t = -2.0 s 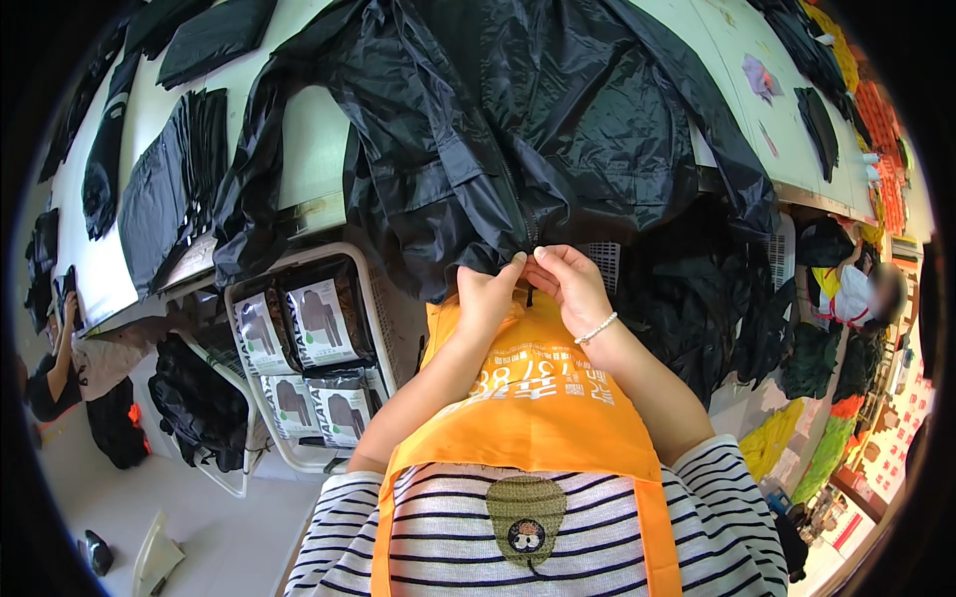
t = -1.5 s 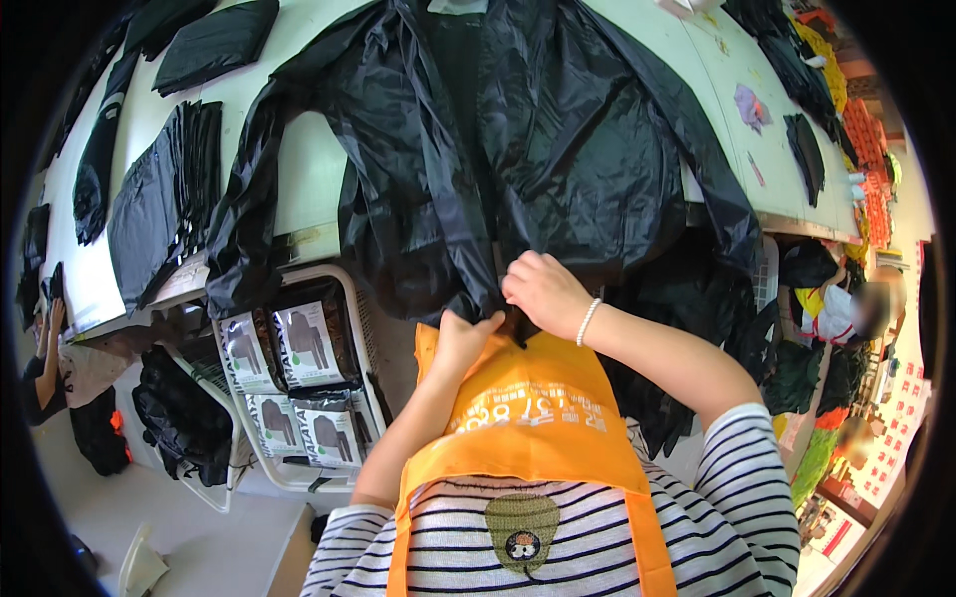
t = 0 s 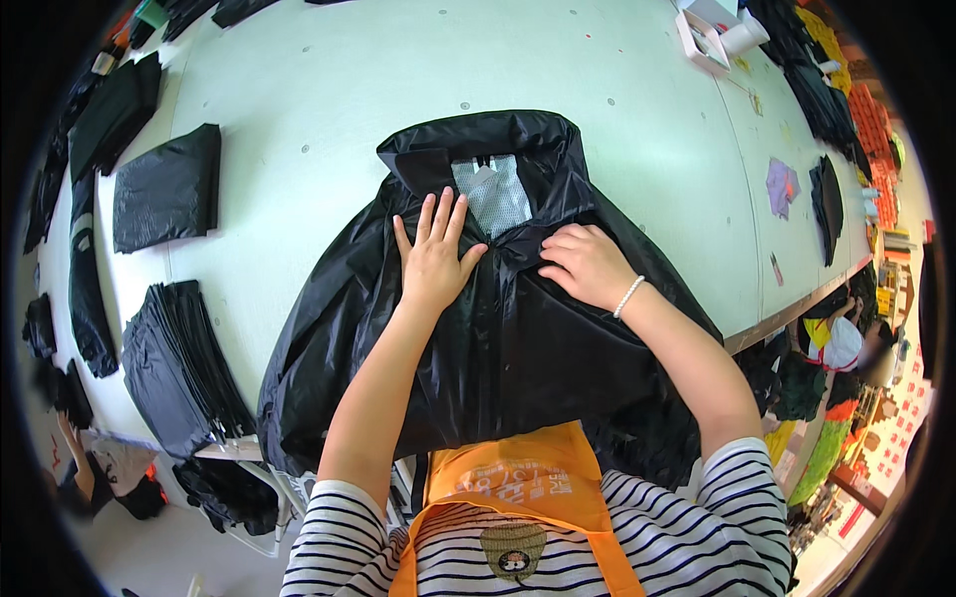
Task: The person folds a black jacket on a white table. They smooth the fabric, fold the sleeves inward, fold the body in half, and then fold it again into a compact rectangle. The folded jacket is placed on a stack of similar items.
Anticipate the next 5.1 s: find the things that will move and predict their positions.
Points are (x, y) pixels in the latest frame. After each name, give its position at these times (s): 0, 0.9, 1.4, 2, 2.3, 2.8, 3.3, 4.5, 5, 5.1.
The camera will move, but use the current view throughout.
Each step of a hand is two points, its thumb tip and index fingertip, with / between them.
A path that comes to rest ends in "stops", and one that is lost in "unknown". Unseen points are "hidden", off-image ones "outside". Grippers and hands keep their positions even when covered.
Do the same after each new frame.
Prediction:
black jacket: (500, 381) (465, 372) (455, 362) (461, 366) (467, 343) (525, 333) (521, 323) (535, 285) (545, 291) (545, 291)
left hand: (481, 247)/(460, 197) (465, 222)/(434, 224) (464, 211)/(453, 228) (452, 231)/(452, 225) (399, 350)/(383, 305) (346, 346)/(302, 308) (419, 265)/(382, 222) (450, 233)/(440, 255) (445, 232)/(447, 246) (449, 248)/(446, 249)
right hand: (543, 266)/(545, 256) (482, 246)/(502, 223) (486, 225)/(486, 216) (464, 229)/(471, 225) (511, 288)/(532, 248) (590, 290)/(621, 259) (525, 238)/(558, 194) (466, 250)/(467, 256) (457, 262)/(469, 258) (458, 264)/(468, 260)

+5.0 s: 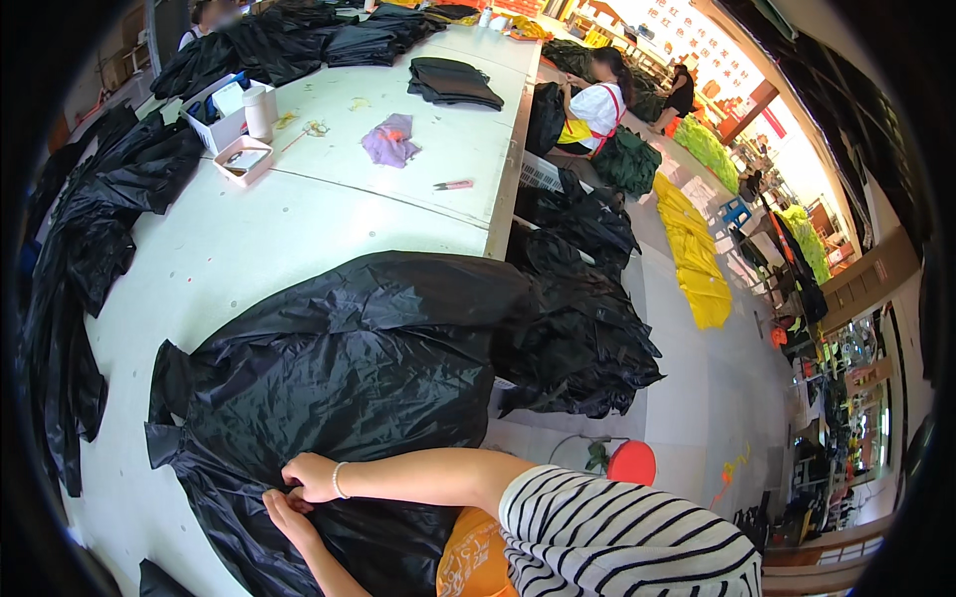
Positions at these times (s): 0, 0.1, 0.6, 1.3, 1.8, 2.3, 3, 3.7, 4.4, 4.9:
black jacket: (351, 440) (351, 441) (314, 476) (274, 462) (272, 464) (279, 467) (317, 468) (356, 482) (321, 445) (337, 526)
left hand: (270, 490)/(283, 493) (280, 495)/(284, 495) (361, 567)/(318, 563) (332, 499)/(332, 526) (327, 502)/(331, 498) (315, 508)/(312, 496) (466, 530)/(477, 525) (494, 510)/(498, 504) (486, 574)/(491, 575) (321, 452)/(307, 472)
right hand: (293, 496)/(296, 485) (296, 495)/(298, 485) (390, 459)/(366, 423) (335, 468)/(335, 459) (338, 488)/(332, 485) (341, 507)/(339, 489) (395, 495)/(393, 479) (501, 501)/(490, 505) (343, 330)/(334, 330) (385, 443)/(375, 451)

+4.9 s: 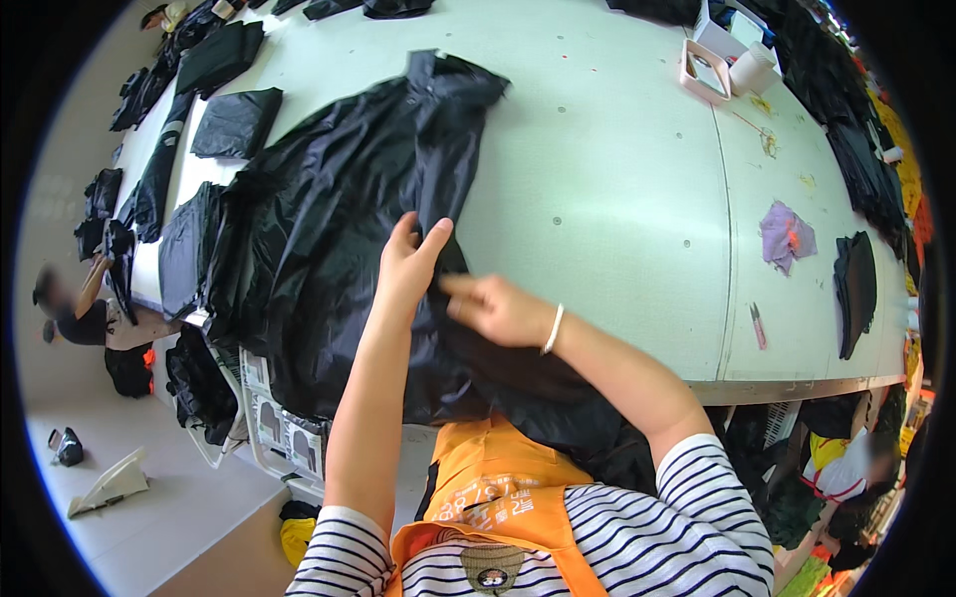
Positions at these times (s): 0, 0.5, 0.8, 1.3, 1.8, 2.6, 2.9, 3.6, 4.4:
black jacket: (358, 261) (323, 538) (390, 542) (338, 553) (438, 214) (442, 159) (496, 189) (538, 167) (596, 249)
left hand: (433, 234)/(413, 224) outside outside (219, 525)/(215, 518) (332, 311)/(288, 278) (305, 116)/(284, 105) (333, 87)/(313, 89) (377, 172)/(363, 139) (556, 254)/(556, 215)
right hand: (457, 302)/(449, 292) (478, 320)/(474, 297) (681, 439)/(677, 426) (750, 386)/(802, 342) (429, 183)/(427, 138) (610, 115)/(619, 109) (643, 65)/(660, 88) (591, 190)/(626, 163) (600, 360)/(624, 344)

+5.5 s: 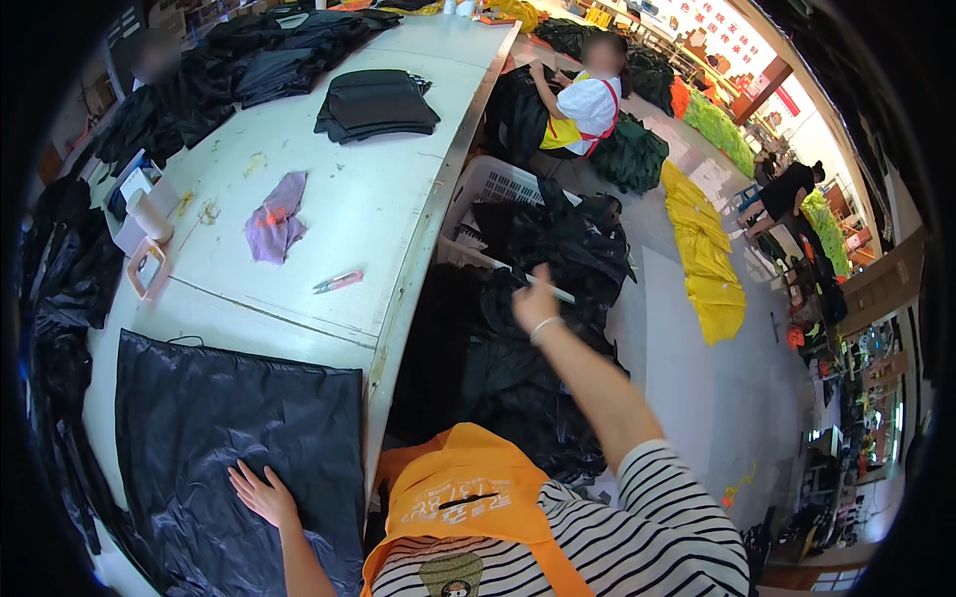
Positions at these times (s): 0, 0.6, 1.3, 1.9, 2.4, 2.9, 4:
black jacket: (239, 478) (239, 478) (239, 478) (239, 478) (239, 478) (239, 478) (243, 560)
right hand: (517, 295)/(534, 268) (358, 497)/(327, 471) (352, 496)/(322, 469) unknown

